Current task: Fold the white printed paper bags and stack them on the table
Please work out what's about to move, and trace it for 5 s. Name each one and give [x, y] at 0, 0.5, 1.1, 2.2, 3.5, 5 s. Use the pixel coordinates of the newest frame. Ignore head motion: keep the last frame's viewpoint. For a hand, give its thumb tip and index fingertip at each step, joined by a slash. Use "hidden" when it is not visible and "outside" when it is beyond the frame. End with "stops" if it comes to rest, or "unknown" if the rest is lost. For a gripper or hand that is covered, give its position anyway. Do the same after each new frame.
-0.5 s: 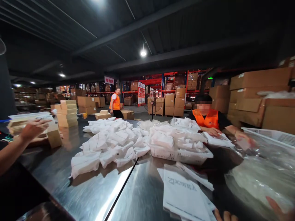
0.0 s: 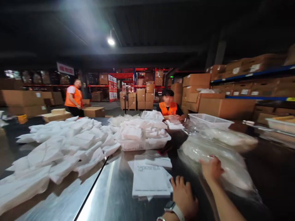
white printed paper bag: [150, 179] [150, 179] [150, 179] [150, 179] [150, 179] [159, 173]
translucent plastic insert: hidden hidden hidden [184, 165] [185, 165] [176, 163]
left hand: [198, 198]/[191, 187] [198, 199]/[189, 186] [197, 199]/[185, 181] [165, 158]/[162, 157] [168, 220]/[165, 219] [151, 178]/[151, 178]
right hand: [202, 159]/[210, 155] [209, 165]/[208, 165] [214, 159]/[214, 164] [199, 174]/[193, 175] [189, 172]/[187, 169] [177, 172]/[175, 170]

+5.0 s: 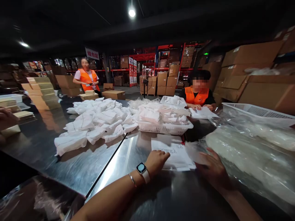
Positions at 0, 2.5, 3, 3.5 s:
white printed paper bag: [174, 157] [194, 168] [194, 169] [197, 174]
left hand: [165, 159]/[165, 159] [179, 177]/[179, 182] [184, 181]/[182, 182] [183, 182]/[180, 183]

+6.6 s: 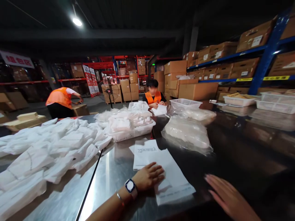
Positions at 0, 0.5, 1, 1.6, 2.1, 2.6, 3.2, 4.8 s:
white printed paper bag: [170, 177] [163, 167] [159, 171] [153, 188] [150, 178] [153, 183] [155, 185] [154, 187]
left hand: [159, 181]/[164, 178] [153, 161]/[157, 165] [144, 173]/[150, 180] [142, 206]/[151, 193] [141, 189]/[139, 178] [144, 193]/[143, 189] [146, 199]/[145, 189] [129, 189]/[133, 186]
right hand: [211, 194]/[205, 180] [179, 167]/[169, 163] [172, 174]/[164, 175] [168, 195]/[156, 193] [161, 173]/[163, 181] unknown

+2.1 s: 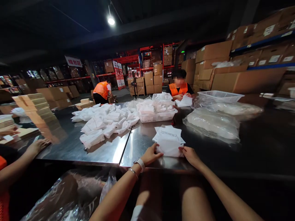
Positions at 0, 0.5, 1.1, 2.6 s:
left hand: [162, 153]/[160, 147] [165, 154]/[164, 153] [166, 157]/[165, 153] [153, 150]/[156, 150]

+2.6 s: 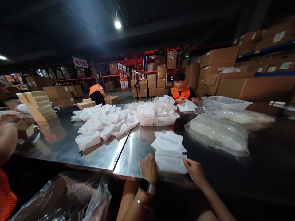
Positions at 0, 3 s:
white printed paper bag: [169, 142] [160, 141]
left hand: [151, 158]/[153, 158] [154, 144]/[155, 146]
right hand: [182, 158]/[189, 169] [193, 146]/[185, 140]

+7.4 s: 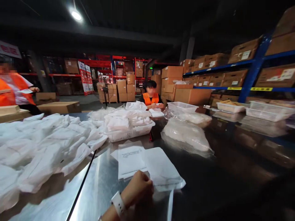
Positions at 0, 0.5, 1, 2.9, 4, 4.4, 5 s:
white printed paper bag: [161, 168] [162, 170] [163, 176] [177, 197] [174, 191] [172, 190] [181, 186]

